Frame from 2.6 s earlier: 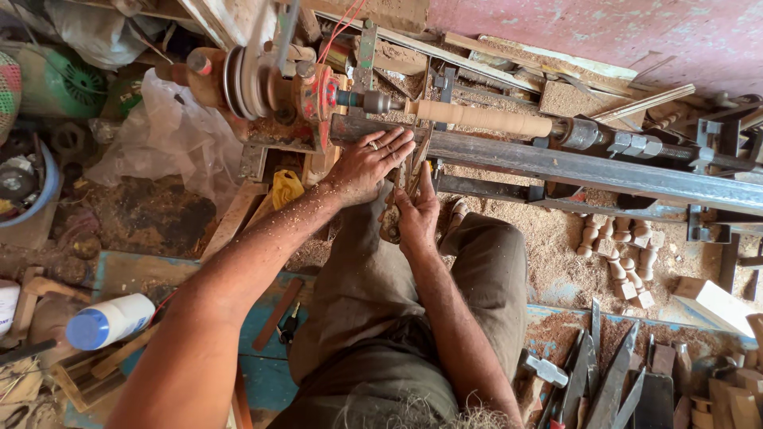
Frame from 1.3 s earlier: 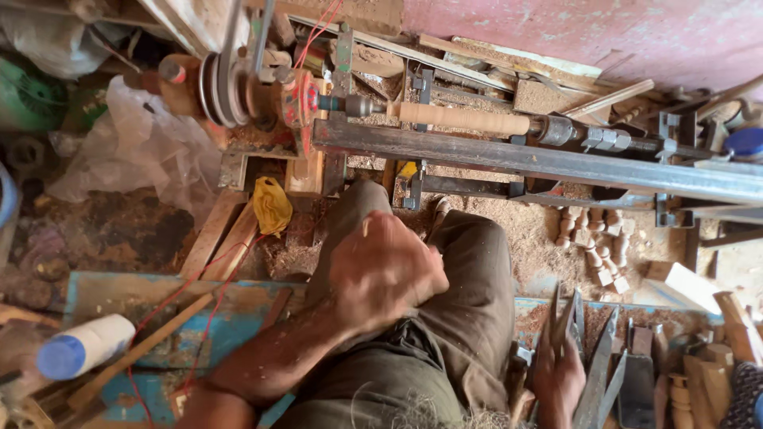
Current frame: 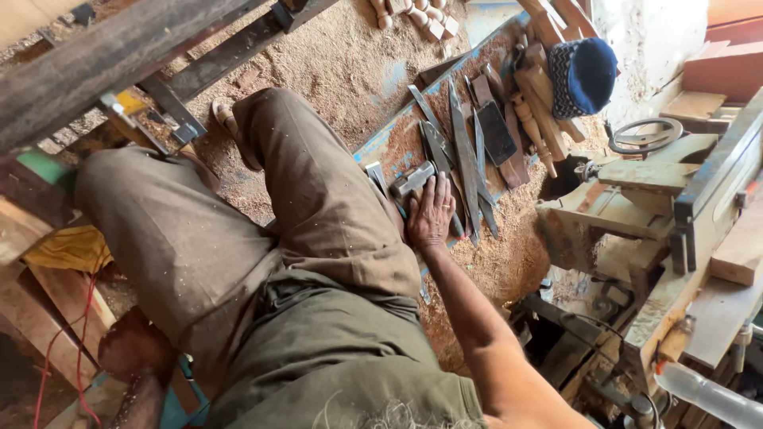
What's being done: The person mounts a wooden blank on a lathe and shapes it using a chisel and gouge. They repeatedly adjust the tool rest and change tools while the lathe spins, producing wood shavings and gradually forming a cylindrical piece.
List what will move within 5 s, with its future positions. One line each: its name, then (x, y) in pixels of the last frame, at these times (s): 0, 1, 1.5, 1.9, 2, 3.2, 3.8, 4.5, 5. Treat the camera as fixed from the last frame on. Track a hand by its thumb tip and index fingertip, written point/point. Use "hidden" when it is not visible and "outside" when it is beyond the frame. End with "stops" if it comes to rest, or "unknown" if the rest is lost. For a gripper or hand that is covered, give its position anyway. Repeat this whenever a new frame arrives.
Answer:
metal divider caliper: (439, 153) (439, 153) (451, 152) (506, 152) (516, 147) (197, 132) (198, 109) (465, 137) (465, 161)
left hand: (161, 316)/(146, 319) (65, 277)/(67, 262) (109, 260)/(112, 243) (120, 251)/(122, 236) (124, 245)/(128, 232) (44, 139)/(82, 74) (54, 136)/(82, 66) (238, 233)/(243, 217) unknown
right hand: (412, 199)/(434, 174) (477, 167)/(474, 168) (475, 187)/(474, 187) (537, 176)/(534, 177) (558, 177)/(557, 176) (207, 136)/(212, 73) (212, 111)/(214, 47) (462, 157)/(465, 143) (470, 174)/(467, 165)

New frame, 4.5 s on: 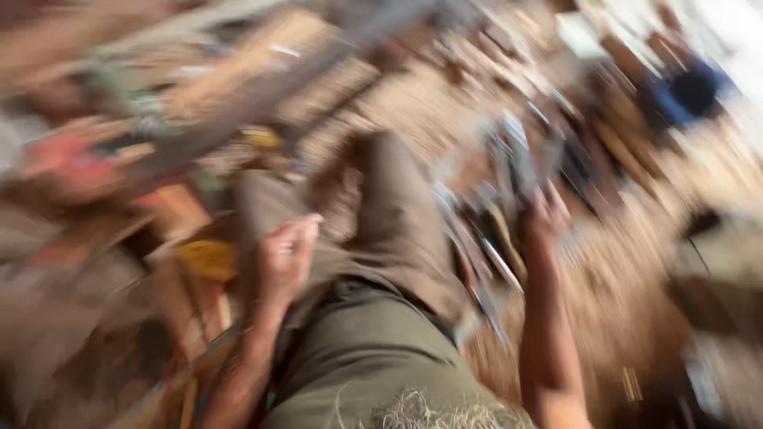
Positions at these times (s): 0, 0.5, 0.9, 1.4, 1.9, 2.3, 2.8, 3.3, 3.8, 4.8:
metal divider caliper: (531, 161) (539, 190) (548, 180) (545, 188) stops
long flat steel chisel: (527, 192) (527, 192) (527, 192) (527, 192) (519, 219) (453, 241) (325, 195) (300, 187) (289, 181) (299, 183)
right hand: (534, 186)/(538, 173) (550, 208)/(547, 200) (565, 188)/(559, 183) (522, 245)/(538, 236) (511, 247)/(512, 257) (461, 296)/(464, 270) (349, 242)/(344, 192) (341, 241)/(341, 197) stops

